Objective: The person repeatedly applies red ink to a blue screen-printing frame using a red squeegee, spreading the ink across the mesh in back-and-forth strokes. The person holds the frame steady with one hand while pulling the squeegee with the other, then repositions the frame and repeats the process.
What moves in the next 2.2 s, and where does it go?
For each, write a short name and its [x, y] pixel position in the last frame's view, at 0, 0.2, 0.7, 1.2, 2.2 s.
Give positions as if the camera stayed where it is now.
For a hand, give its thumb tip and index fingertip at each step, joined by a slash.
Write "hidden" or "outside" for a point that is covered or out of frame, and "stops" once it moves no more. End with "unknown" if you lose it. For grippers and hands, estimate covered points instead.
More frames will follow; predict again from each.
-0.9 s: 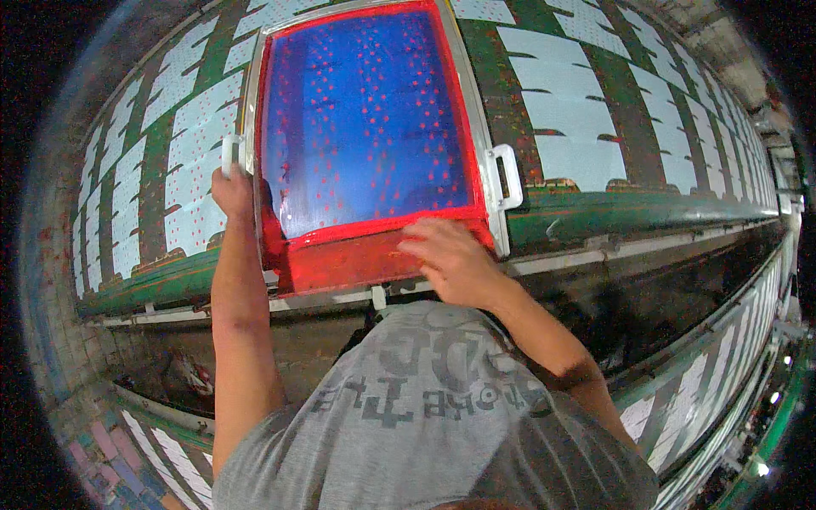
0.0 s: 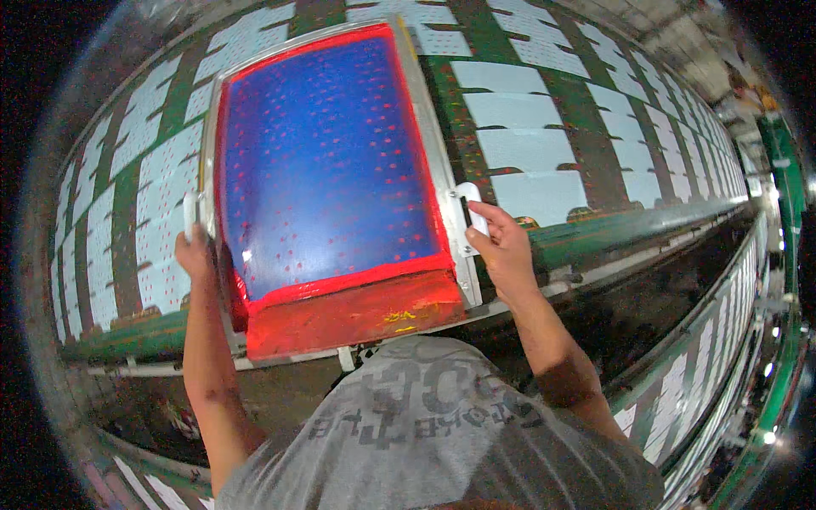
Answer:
blue screen-printing frame: [329, 172] [351, 157] [492, 142] [517, 146] [514, 157]
red squeegee: [354, 316] [354, 316] [354, 316] [354, 316] [541, 251]
left hand: [194, 223]/[194, 231] [203, 208]/[200, 212] [337, 171]/[331, 171] [392, 173]/[383, 175] [406, 174]/[384, 154]
right hand: [466, 235]/[468, 208] [493, 217]/[494, 194] [589, 199]/[588, 185] [609, 208]/[607, 194] [583, 257]/[569, 239]

